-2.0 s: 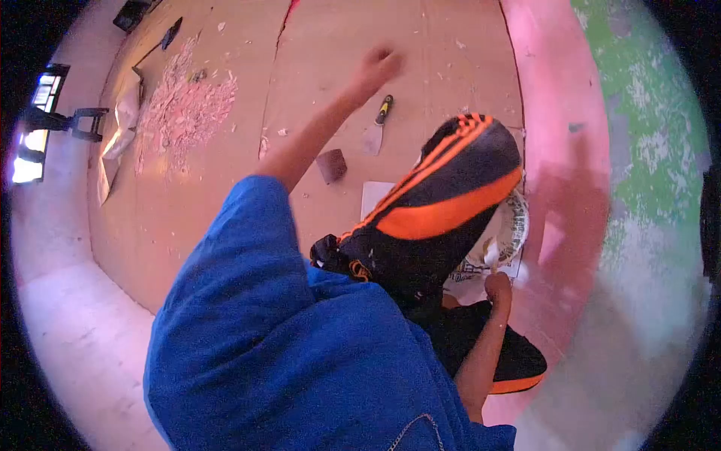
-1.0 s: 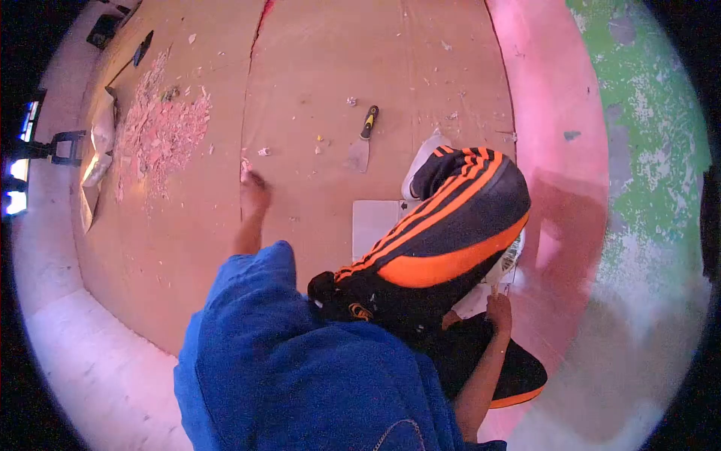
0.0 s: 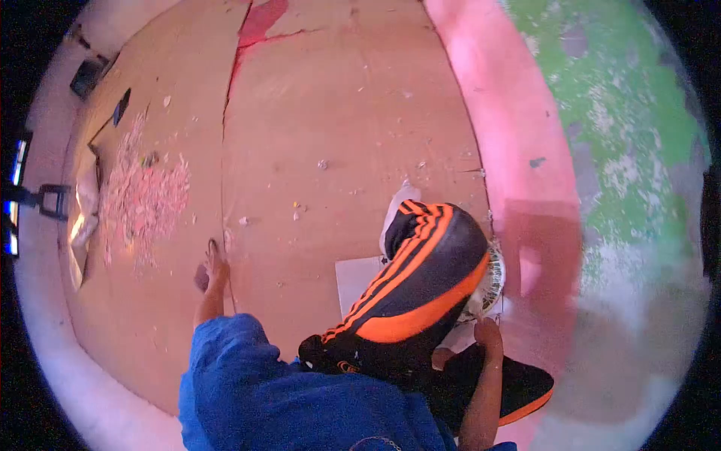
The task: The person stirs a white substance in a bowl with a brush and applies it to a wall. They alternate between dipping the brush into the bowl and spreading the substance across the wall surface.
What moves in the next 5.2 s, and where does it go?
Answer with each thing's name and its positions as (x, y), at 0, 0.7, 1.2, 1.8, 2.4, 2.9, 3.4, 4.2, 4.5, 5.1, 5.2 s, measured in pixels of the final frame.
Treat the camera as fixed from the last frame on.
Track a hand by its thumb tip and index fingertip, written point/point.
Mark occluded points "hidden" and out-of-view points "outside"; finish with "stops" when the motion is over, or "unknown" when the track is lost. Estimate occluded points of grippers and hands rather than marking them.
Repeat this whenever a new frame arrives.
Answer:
putty knife with black and yellow handle: (214, 255) hidden hidden hidden hidden (240, 362) stops
paintbrush: hidden (473, 298) (467, 280) (474, 258) (474, 249) (490, 252) (492, 253) (494, 275) (505, 304) (488, 291) (485, 290)
open bucket of white paint: (486, 283) (486, 283) (484, 260) (480, 243) (488, 250) (486, 249) (487, 257) (471, 263) (473, 281) stops
flattened printed white cardboard box: (411, 310) (411, 310) (411, 310) (433, 323) (428, 342) (418, 330) (425, 332) (415, 332) stops
left hand: (222, 254)/(218, 234) (508, 203)/(504, 199) (483, 242)/(475, 237) (413, 265)/(407, 243) (401, 259)/(406, 252) (393, 239)/(395, 236) (390, 231)/(393, 230) (447, 256)/(447, 237) (431, 272)/(447, 260) (344, 305)/(346, 317) (348, 307)/(352, 319)
right hand: (477, 325)/(479, 322) (469, 313)/(470, 317) (467, 290)/(473, 280) (466, 263)/(462, 271) (467, 249)/(458, 263) (483, 255)/(476, 264) (486, 256)/(472, 267) (494, 280)/(484, 284) (500, 309)/(490, 311) (484, 293)/(475, 298) (480, 293)/(472, 297)

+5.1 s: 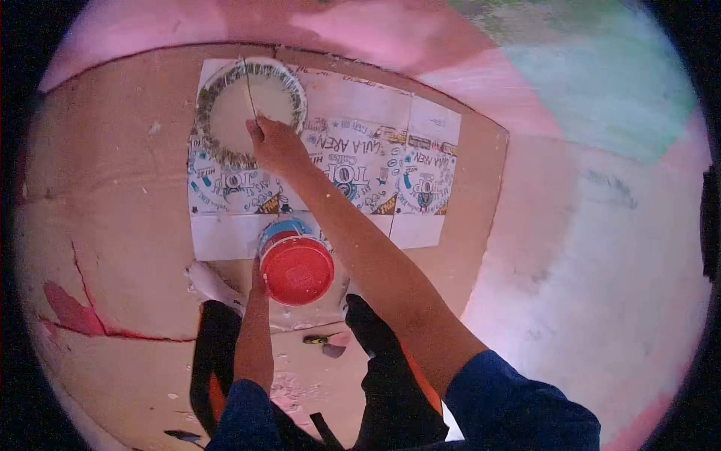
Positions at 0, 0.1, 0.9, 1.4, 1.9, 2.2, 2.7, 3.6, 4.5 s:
paintbrush: (255, 113) (251, 117) (252, 126) (245, 126) (245, 130) (269, 124) (261, 108) (266, 107) (519, 75)
blue and red paint tub with red lid: (295, 263) (297, 263) (288, 232) (286, 234) (288, 237) (315, 224) (310, 235) hidden hidden
left hand: (258, 256)/(274, 252) (260, 253)/(276, 247) (266, 255)/(268, 242) (238, 252)/(243, 249) (273, 227)/(271, 210) (316, 206)/(320, 192) (313, 209)/(318, 202) (209, 132)/(212, 118) (314, 49)/(309, 28)
right hand: (252, 124)/(260, 131) (249, 129)/(258, 135) (246, 138)/(257, 141) (248, 143)/(253, 144) (249, 155)/(250, 123) (286, 142)/(280, 123) (270, 112)/(268, 98) (295, 114)/(292, 95) (522, 117)/(505, 105)

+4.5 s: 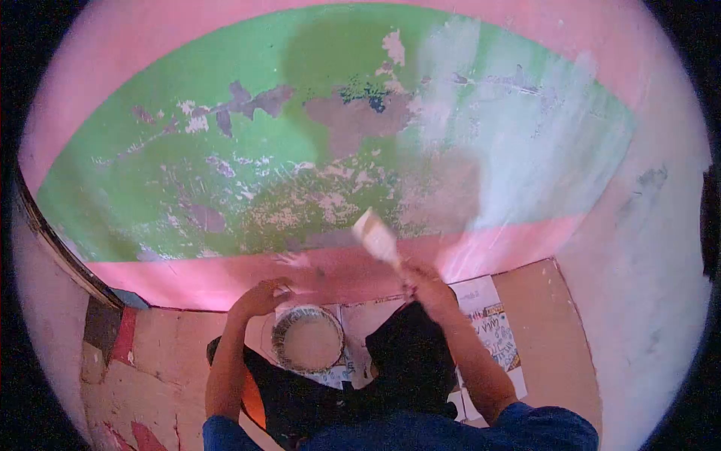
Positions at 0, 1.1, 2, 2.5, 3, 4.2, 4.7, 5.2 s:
paintbrush: (384, 247) (399, 208) (445, 161) (384, 250) (372, 248) (380, 97) (328, 311) (333, 319)
left hand: (291, 295)/(291, 285) (331, 289)/(336, 279) (335, 290)/(337, 283) (336, 291)/(341, 281) (328, 289)/(331, 276) (326, 265)/(326, 254) (274, 294)/(274, 284) (276, 295)/(275, 281)
right hand: (405, 268)/(398, 269) (405, 237)/(408, 222) (462, 197)/(462, 187) (398, 264)/(398, 249) (374, 262)/(372, 276) (389, 134)/(382, 142) (340, 317)/(341, 311) (325, 336)/(329, 335)

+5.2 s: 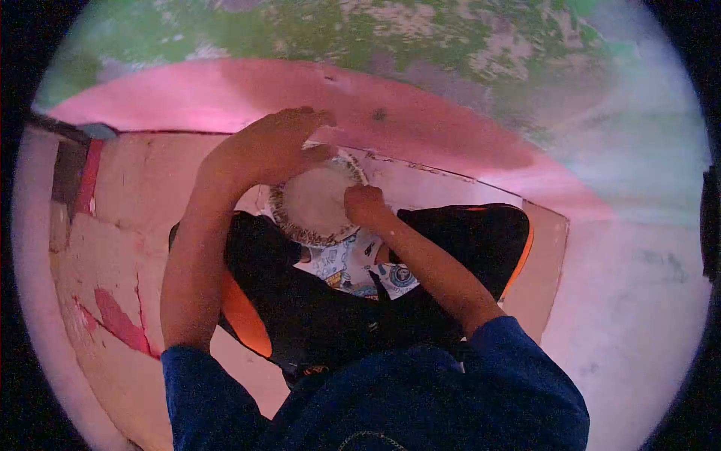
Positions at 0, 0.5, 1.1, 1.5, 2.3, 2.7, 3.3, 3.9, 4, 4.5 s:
paintbrush: (373, 189) (368, 196) (481, 158) (539, 163) (528, 180) (525, 183) (524, 198) (509, 195) stops
left hand: (332, 153)/(329, 123) (384, 162)/(380, 132) (393, 168)/(389, 136) (415, 183)/(417, 159) (443, 210)/(446, 183) (445, 208)/(445, 184) (530, 147)/(528, 156) (524, 157)/(522, 163) (509, 158)/(506, 165) (528, 145)/(528, 155)
right hand: (351, 205)/(355, 204) (378, 216)/(380, 214) (475, 182)/(469, 189) (526, 185)/(516, 189) (522, 192)/(516, 196) (521, 196)/(514, 200) (518, 213)/(507, 216) (506, 211)/(498, 217) stops

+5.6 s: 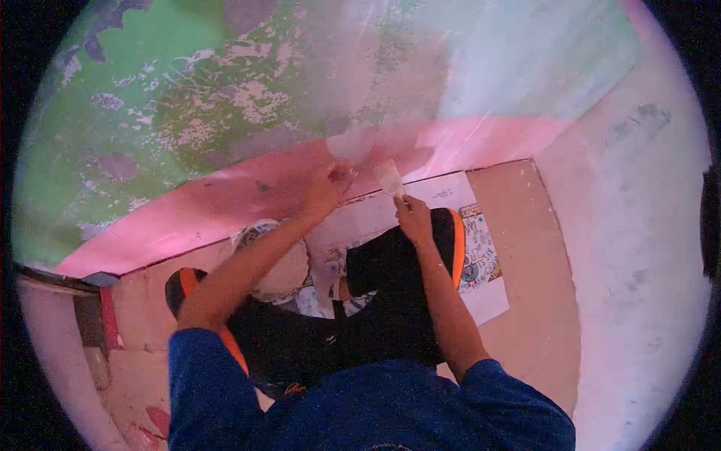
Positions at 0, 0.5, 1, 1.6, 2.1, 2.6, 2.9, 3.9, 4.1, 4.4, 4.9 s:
paintbrush: (392, 183) (391, 147) (353, 157) (346, 190) (271, 261) (286, 260) (288, 260) (290, 258) (270, 231) (269, 155) (282, 80)
left hand: (344, 169)/(343, 173) (278, 186)/(276, 190) (260, 190)/(262, 186) (227, 229)/(221, 227) (222, 234)/(213, 235) (208, 223)/(203, 226) (212, 212)/(214, 208) (211, 216)/(216, 209) (212, 216)/(217, 207) (213, 218)/(216, 211) (224, 223)/(224, 211)
right hand: (397, 200)/(399, 205) (396, 165)/(392, 180) (357, 179)/(355, 186) (341, 202)/(347, 209) (278, 258)/(284, 253) (302, 266)/(302, 257) (303, 267)/(302, 254) (308, 265)/(307, 255) (289, 252)/(291, 244) (275, 182)/(272, 191) (293, 104)/(285, 126)

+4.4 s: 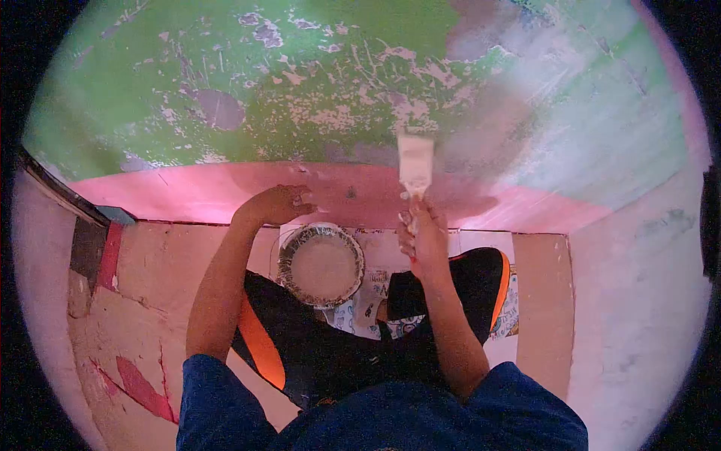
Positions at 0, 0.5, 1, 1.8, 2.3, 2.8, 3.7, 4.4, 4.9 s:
paintbrush: (416, 175) (482, 126) (476, 86) (367, 230) (348, 233) (329, 186) (330, 264) (358, 245) (553, 79)
left hand: (311, 207)/(310, 200) (320, 216)/(318, 204) (318, 214)/(321, 202) (312, 221)/(316, 215) (304, 215)/(305, 200) (286, 219)/(286, 201) (278, 217)/(275, 217) (298, 211)/(304, 204) (326, 223)/(326, 216)
right hand: (414, 201)/(406, 208) (484, 151)/(469, 164) (481, 129)/(468, 133) (365, 229)/(366, 236) (348, 226)/(347, 234) (329, 201)/(327, 208) (349, 269)/(353, 263) (371, 257)/(376, 254) (557, 151)/(564, 108)

